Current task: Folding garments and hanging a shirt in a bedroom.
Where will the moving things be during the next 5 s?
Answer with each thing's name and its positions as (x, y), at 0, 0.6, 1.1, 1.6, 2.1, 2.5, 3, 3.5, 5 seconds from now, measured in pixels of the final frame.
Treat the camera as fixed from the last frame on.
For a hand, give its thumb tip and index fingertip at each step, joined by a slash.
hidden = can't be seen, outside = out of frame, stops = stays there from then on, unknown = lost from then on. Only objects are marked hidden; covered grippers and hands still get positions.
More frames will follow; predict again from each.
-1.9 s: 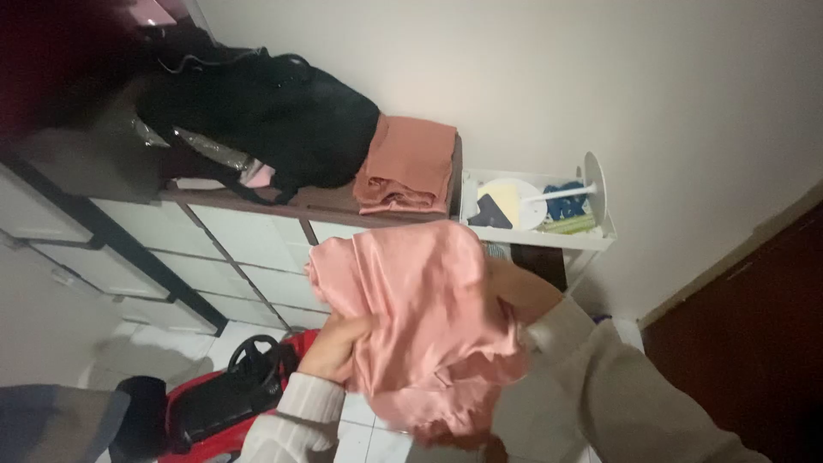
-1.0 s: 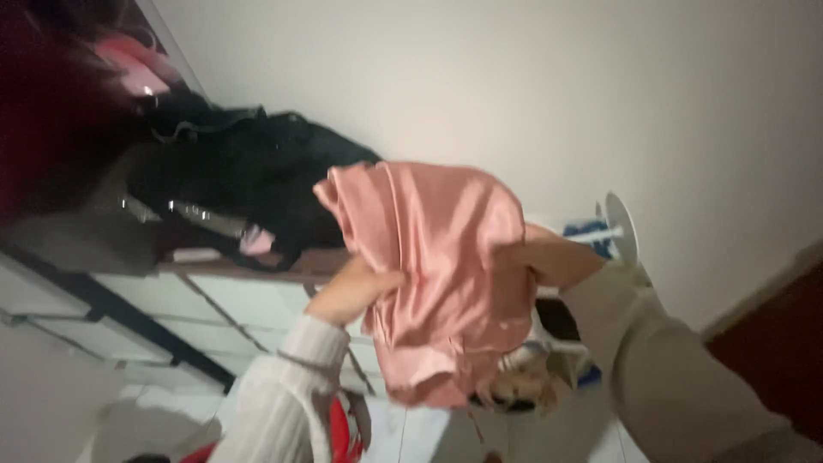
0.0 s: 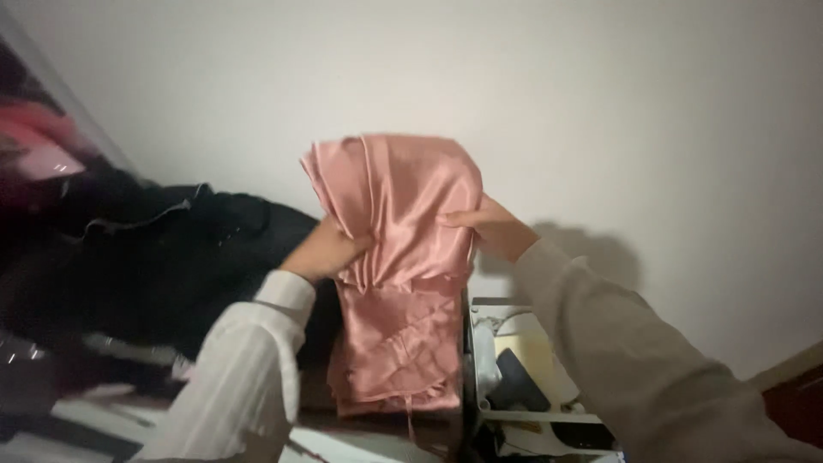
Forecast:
pink satin garment with drawstring: (401, 244) (409, 285) (412, 313) (410, 317) (418, 316) (407, 326) (395, 347) (397, 345) (403, 313)
left hand: (371, 238)/(371, 210) (362, 253)/(393, 256) (357, 271)/(363, 259) (367, 228)/(371, 238) (425, 304)/(395, 256) (386, 380)/(375, 367) (361, 380)/(357, 383) (380, 388)/(332, 363) (359, 233)/(372, 246)
right hand: (441, 214)/(434, 189) (454, 266)/(445, 250) (474, 305)/(462, 297) (427, 337)/(455, 315) (455, 257)/(455, 279) (460, 246)/(451, 249) (377, 253)/(364, 252) (363, 316)/(345, 306) (441, 238)/(432, 247)

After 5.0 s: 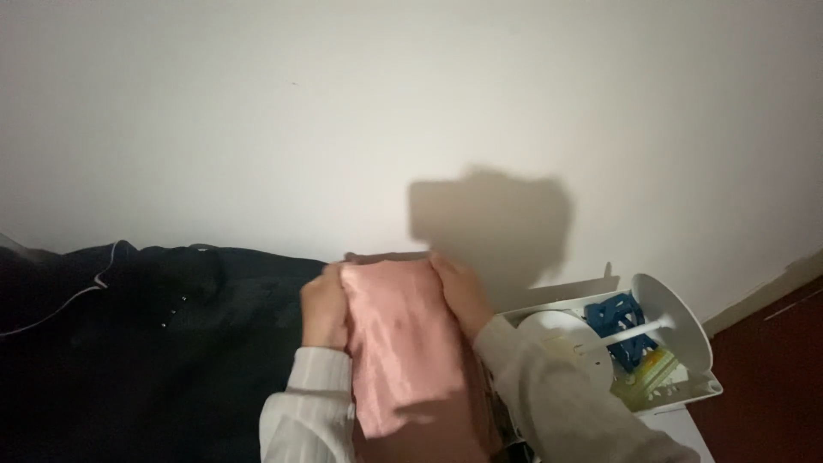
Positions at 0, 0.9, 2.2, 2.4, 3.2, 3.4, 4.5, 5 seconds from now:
pink satin garment with drawstring: (409, 350) (408, 348) (411, 367) (416, 367) (412, 360) (406, 360) (415, 373) (417, 365)
left hand: (336, 264)/(354, 275) (394, 296)/(389, 283) (356, 442)/(360, 417) (361, 423)/(369, 405) (397, 340)/(374, 307) (385, 326)/(361, 301) (379, 407)/(349, 381) (391, 400)/(360, 408)
right hand: (438, 254)/(426, 264) (432, 294)/(416, 277) (453, 461)/(460, 403) (453, 455)/(459, 400) (404, 441)/(413, 338) (396, 389)/(413, 306) (456, 374)/(455, 349) (445, 369)/(444, 368)

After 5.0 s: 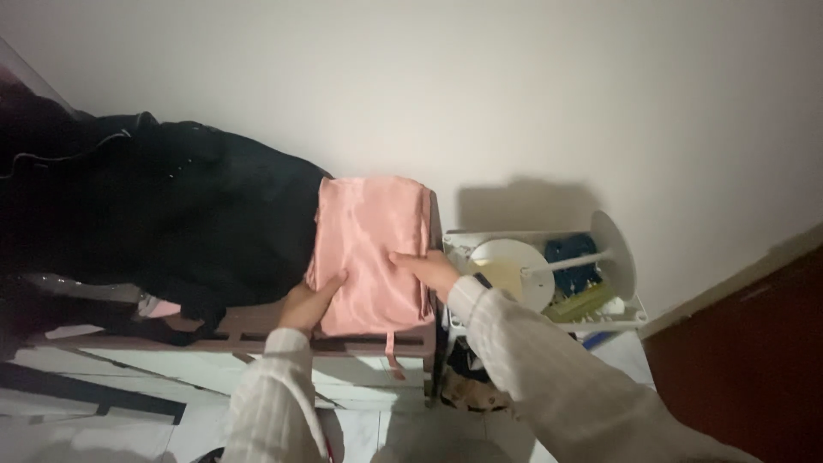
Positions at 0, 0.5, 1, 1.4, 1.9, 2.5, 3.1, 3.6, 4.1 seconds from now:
pink satin garment with drawstring: (373, 255) (378, 291) (430, 416) outside outside (526, 363) (522, 355) (533, 357) (544, 355)
left hand: (344, 276)/(322, 286) (351, 315)/(354, 292) (360, 431)/(409, 398) outside (559, 433)/(551, 416) (492, 314)/(494, 315) (521, 330)/(519, 332) (508, 378)/(500, 342) (516, 434)/(505, 405)
right hand: (392, 257)/(397, 263) (403, 300)/(398, 299) (474, 389)/(469, 380) outside (624, 458)/(619, 447) (556, 354)/(559, 331) (534, 329)/(539, 325) (552, 353)/(548, 332) (576, 386)/(570, 386)

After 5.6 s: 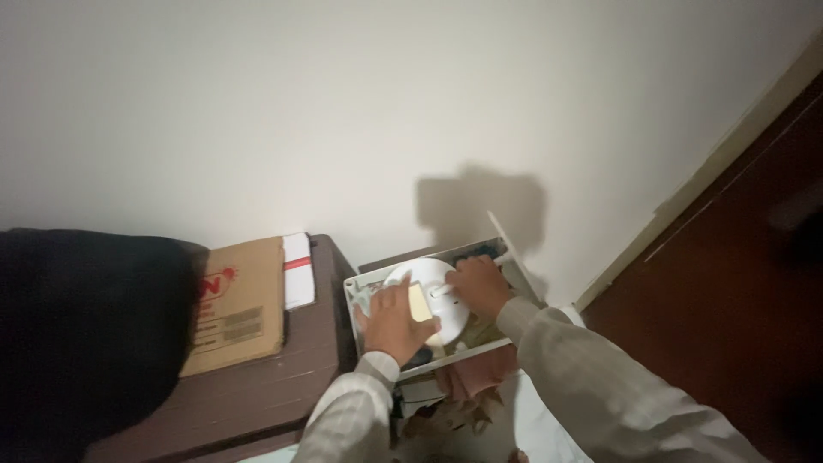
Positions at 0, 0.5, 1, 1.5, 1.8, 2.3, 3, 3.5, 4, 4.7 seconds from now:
white round stand mirror: (450, 288) (513, 243) (510, 237) (501, 220) (513, 221) (451, 264) (441, 291) (458, 281) stops
dark gray vacuum nozzle: (414, 356) (421, 340) (419, 338) (409, 337) (396, 317) (373, 325) (410, 308) (444, 303) (424, 339) (437, 337)
left hand: (442, 329)/(407, 272) (421, 320)/(397, 277) (426, 340)/(402, 308) (414, 361)/(379, 331) (398, 340)/(374, 314) (364, 347)/(346, 327) (396, 332)/(385, 302) (417, 328)/(411, 303) (389, 349)/(420, 332) (458, 321)/(449, 278)
right hand: (456, 293)/(457, 287) (510, 252)/(512, 246) (502, 231)/(497, 232) (501, 231)/(492, 227) (510, 216)/(502, 214) (448, 271)/(446, 269) (432, 305)/(432, 297) (458, 314)/(452, 298) (428, 348)/(421, 335) (476, 304)/(467, 305)

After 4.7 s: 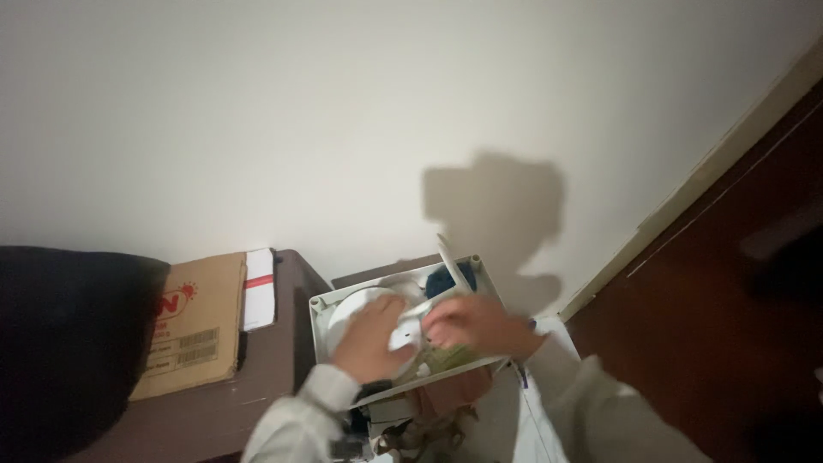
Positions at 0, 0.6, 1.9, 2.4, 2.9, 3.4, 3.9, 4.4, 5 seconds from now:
white round stand mirror: (414, 313) (419, 311) (422, 292) (419, 308) (422, 306) (382, 333) stops
bunch of blue plastic clips: (450, 280) (473, 267) (480, 259) (510, 268) (511, 278) (452, 283) (443, 289) (441, 289) (447, 278)
left hand: (415, 349)/(408, 303) (454, 278)/(442, 280) (409, 271)/(411, 268) (447, 270)/(438, 252) (468, 260)/(428, 239) (440, 282)/(435, 247) (414, 285)/(416, 256) (427, 282)/(426, 265) (397, 274)/(396, 247)
right hand: (433, 332)/(425, 331) (478, 283)/(473, 278) (455, 303)/(460, 256) (501, 280)/(500, 241) (506, 293)/(494, 253) (453, 276)/(459, 232) (472, 257)/(464, 258) (448, 269)/(449, 267) (494, 244)/(454, 247)

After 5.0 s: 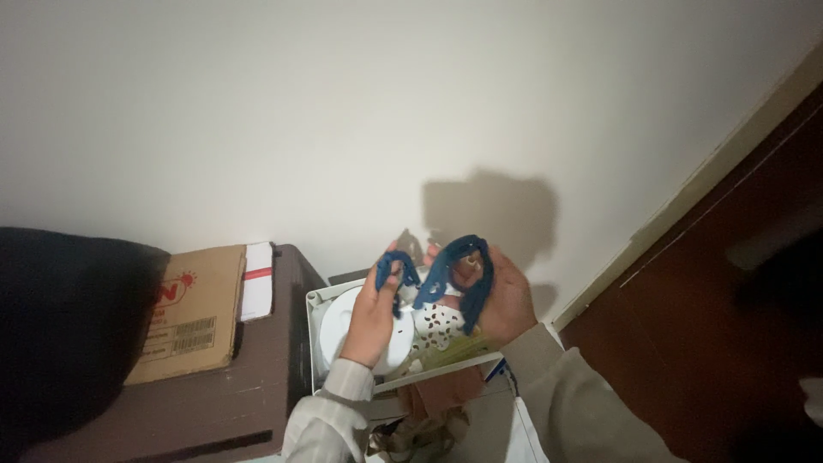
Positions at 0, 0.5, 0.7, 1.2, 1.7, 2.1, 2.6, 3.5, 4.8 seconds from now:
white round stand mirror: (386, 328) (386, 328) (386, 328) (386, 328) (396, 315) (390, 316) (395, 327) (396, 311) (434, 301)
bunch of blue plastic clips: (440, 278) (434, 297) (427, 309) (415, 329) (338, 320) (302, 319) (354, 266) hidden hidden
left hand: (392, 273)/(393, 247) (386, 270)/(395, 252) (391, 273)/(406, 267) (409, 292)/(420, 277) (333, 299)/(326, 286) (295, 312)/(289, 294) (342, 265)/(359, 243) (400, 285)/(402, 286) (270, 356)/(268, 333)
right hand: (488, 247)/(449, 250) (461, 260)/(437, 254) (441, 268)/(421, 279) (388, 288)/(399, 287) (409, 315)/(395, 297) (413, 316)/(414, 309) (417, 329)/(415, 305) (414, 324)/(408, 309) (298, 350)/(287, 317)

